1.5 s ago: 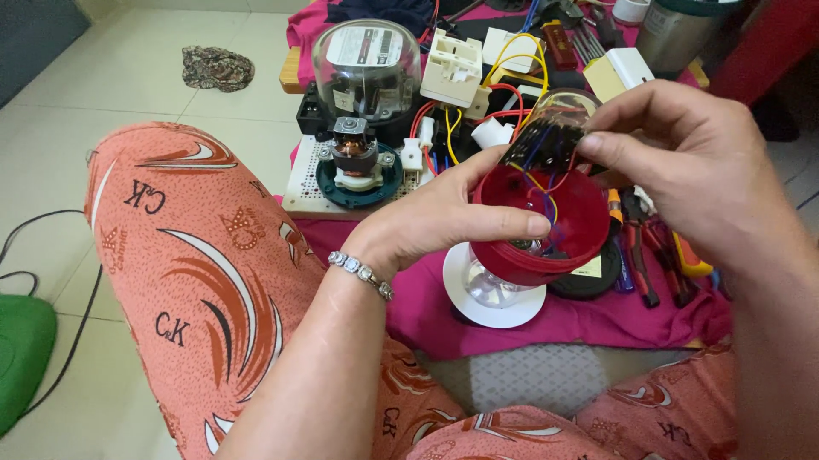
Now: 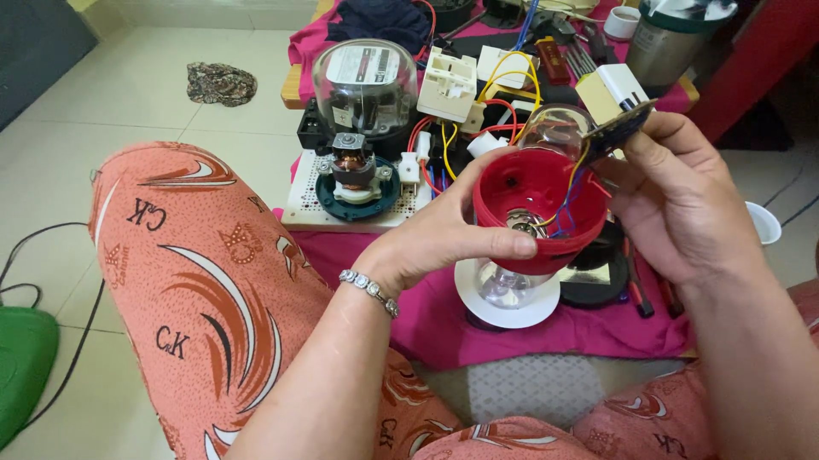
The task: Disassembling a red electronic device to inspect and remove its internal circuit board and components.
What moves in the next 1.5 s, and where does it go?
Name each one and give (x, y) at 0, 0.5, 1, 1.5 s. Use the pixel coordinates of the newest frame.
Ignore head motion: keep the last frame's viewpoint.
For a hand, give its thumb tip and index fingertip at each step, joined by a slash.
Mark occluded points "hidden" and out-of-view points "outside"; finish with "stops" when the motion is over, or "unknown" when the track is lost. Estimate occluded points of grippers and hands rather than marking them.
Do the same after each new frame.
red lantern housing with clear globe and white cap: (535, 220) (524, 183) stops
round circuit board with wires: (619, 129) (610, 130) (547, 183) (537, 209)
left hand: (521, 251)/(522, 155) (521, 249)/(491, 113) (533, 254)/(482, 129) (533, 264)/(478, 140)
right hand: (641, 141)/(641, 125) (643, 145)/(661, 125) (598, 184)/(599, 160) (591, 209)/(582, 191)

